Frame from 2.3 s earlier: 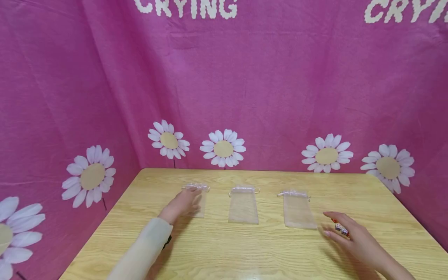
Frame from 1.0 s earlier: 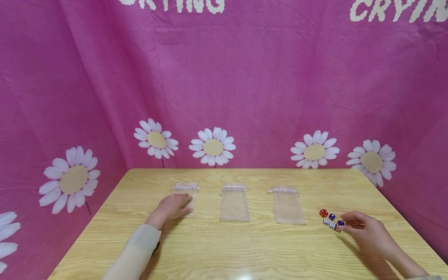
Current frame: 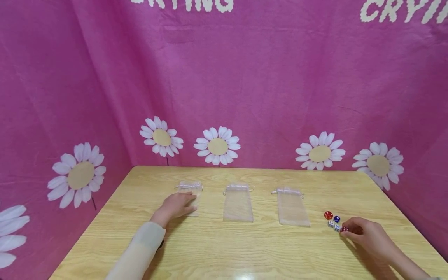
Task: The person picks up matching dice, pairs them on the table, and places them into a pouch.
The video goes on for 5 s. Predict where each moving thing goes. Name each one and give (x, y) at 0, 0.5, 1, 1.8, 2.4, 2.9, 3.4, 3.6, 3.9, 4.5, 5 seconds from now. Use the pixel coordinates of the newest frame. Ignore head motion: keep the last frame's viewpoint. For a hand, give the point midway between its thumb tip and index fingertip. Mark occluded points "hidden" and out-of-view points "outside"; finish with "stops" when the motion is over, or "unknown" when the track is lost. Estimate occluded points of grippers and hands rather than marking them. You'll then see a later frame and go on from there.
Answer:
red die: (344, 229) (333, 228) (299, 220) (257, 233) (252, 254) (252, 259) stops
right hand: (339, 228) (330, 226) (298, 218) (258, 230) (250, 253) (250, 256) (263, 236) (274, 226) (289, 219) (321, 207) (327, 208)

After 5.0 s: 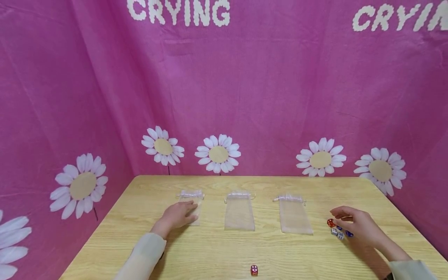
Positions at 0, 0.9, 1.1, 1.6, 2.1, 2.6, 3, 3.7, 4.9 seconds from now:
red die: (331, 223) (330, 221) (330, 221) (323, 214) (293, 219) (278, 235) (271, 253) (266, 269) (266, 270)
right hand: (329, 214) (326, 219) (326, 218) (320, 212) (293, 216) (277, 232) (270, 250) (263, 267) (263, 264)

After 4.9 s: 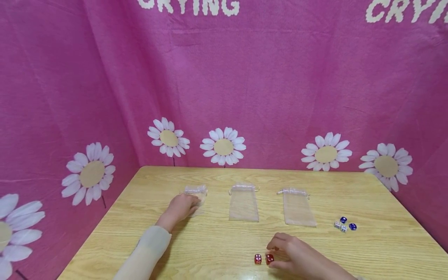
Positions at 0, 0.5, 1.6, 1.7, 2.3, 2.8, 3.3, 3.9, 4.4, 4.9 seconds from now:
sheer drawstring pouch: (195, 200) (196, 201) (219, 198) (224, 199) (247, 207) (255, 217) (253, 220) (247, 226) (242, 233) (236, 237)
left hand: (202, 202) (199, 204) (227, 198) (232, 199) (252, 211) (261, 217) (264, 226) (239, 190) (236, 198) (227, 211)
right hand: (267, 253) (270, 249) (269, 233) (269, 230) (268, 215) (266, 210) (266, 211) (260, 215) (253, 219) (244, 223)

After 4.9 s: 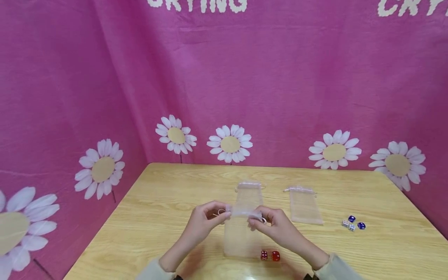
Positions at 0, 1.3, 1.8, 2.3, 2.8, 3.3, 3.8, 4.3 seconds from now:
red die: (276, 256) (276, 256) (276, 256) (276, 256) (276, 256) (276, 256) (275, 254) (275, 234)
sheer drawstring pouch: (243, 233) (229, 241) (230, 238) (235, 231) (236, 232) (237, 232) (238, 232) (241, 232)
left hand: (233, 208) (220, 228) (224, 232) (226, 231) (228, 231) stops
right hand: (251, 220) (245, 227) (242, 230) (258, 219) (279, 224) (273, 247) (274, 252) (275, 229)

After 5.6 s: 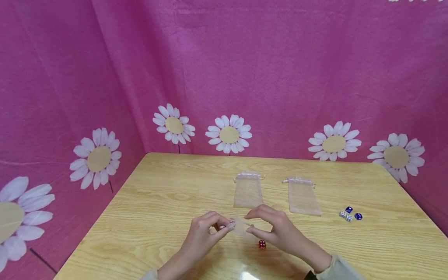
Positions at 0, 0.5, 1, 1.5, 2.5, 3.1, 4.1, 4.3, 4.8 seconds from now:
red die: (262, 244) (262, 244) (262, 244) (263, 244) (255, 215) (230, 229) (261, 239) (261, 239) (256, 235)
red die: (232, 221) (228, 219) (229, 218) hidden hidden (224, 230) (254, 240) (254, 241) (249, 235)
sheer drawstring pouch: (239, 226) (240, 227) (240, 228) (241, 224) (241, 221) (239, 221) (251, 225) (251, 225) (248, 220)
left hand: (234, 223) (231, 221) (232, 220) (233, 217) (238, 215) (235, 209) (236, 204) (234, 204) (227, 200)
right hand: (247, 220) (254, 212) (267, 221) (260, 244) (254, 213) (255, 209) (268, 206) (269, 206) (276, 202)

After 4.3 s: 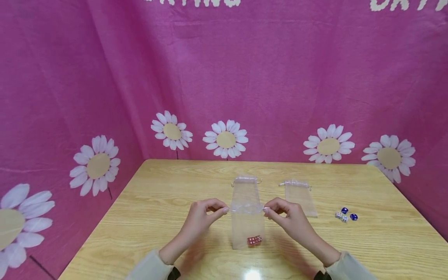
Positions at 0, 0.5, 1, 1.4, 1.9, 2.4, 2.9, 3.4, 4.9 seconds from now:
red die: (258, 240) (253, 236) (251, 236) (246, 228) (207, 208) (196, 207) (200, 204) (200, 205) hidden
red die: (251, 242) (246, 237) (244, 237) (239, 229) (201, 209) (190, 207) (194, 204) stops
sheer drawstring pouch: (248, 227) (245, 222) (243, 222) (239, 217) (202, 200) (190, 195) (193, 190) stops
left hand: (231, 206) (225, 203) (212, 201) (203, 199) (171, 184) (162, 178) (170, 171) (174, 172) (235, 177)
right hand: (265, 207) (272, 203) (278, 202) (275, 198) (239, 183) (224, 179) (224, 175) (223, 176) (250, 184)

